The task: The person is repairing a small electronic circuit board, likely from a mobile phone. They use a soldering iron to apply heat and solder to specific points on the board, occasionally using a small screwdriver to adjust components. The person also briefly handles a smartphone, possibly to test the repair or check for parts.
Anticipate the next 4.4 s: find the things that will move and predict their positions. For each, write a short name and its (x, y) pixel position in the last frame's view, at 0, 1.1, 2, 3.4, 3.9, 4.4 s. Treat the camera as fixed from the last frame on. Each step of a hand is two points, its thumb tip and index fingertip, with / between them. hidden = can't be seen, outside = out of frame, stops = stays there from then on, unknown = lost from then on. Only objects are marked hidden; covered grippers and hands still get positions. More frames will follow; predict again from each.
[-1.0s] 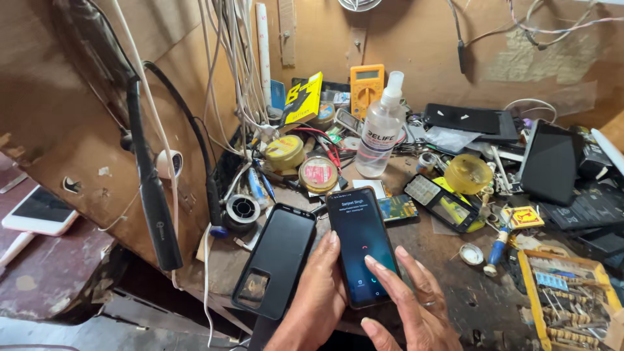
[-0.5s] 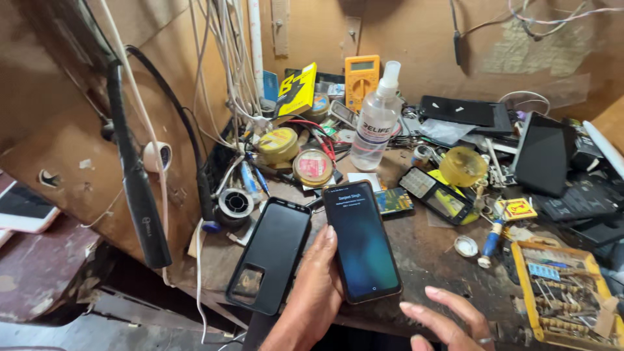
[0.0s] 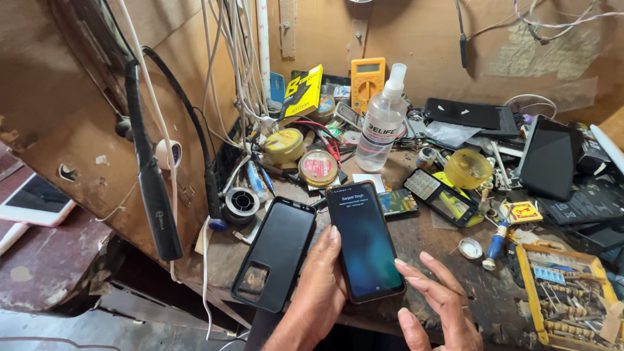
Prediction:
black smartphone: (365, 241) (360, 236) (288, 139) (277, 142) stops
small white LCD panel with flex cable: (369, 179) (369, 179) (369, 179) (369, 179) (369, 179) (382, 177)
left hand: (333, 231)/(355, 220) (327, 219)/(347, 207) (275, 119)/(285, 122) (338, 206)/(314, 174) (375, 195)/(360, 180) (377, 188)/(369, 178)
right hand: (403, 304)/(413, 280) (451, 253)/(447, 228) (433, 277)/(441, 258) (440, 273)/(439, 260) (439, 281)/(442, 267) (442, 293)/(445, 278)

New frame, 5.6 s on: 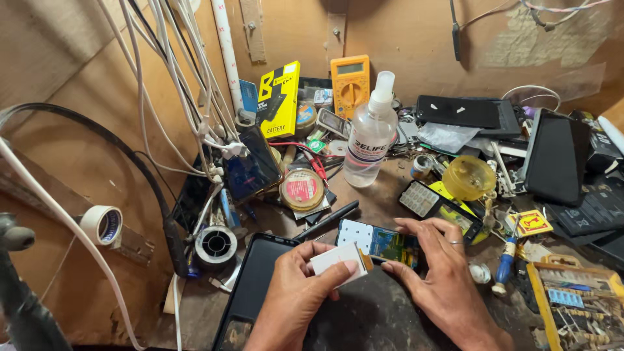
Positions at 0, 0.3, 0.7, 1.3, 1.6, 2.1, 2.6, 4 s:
small white LCD panel with flex cable: (339, 264) (334, 251) (344, 237) (351, 223) stops
left hand: (352, 264)/(344, 255) (356, 254)/(342, 241) (359, 242)/(347, 234) (361, 236)/(349, 216) (362, 238)/(350, 217) (362, 238)/(345, 209) (362, 237)/(348, 214) (365, 238)/(351, 218)
right hand: (387, 267)/(400, 221) (386, 267)/(401, 227) (386, 266)/(401, 228) (382, 262)/(399, 223) (383, 260)/(400, 223) (383, 262)/(402, 227) (382, 262)/(402, 226) (383, 263)/(404, 235)

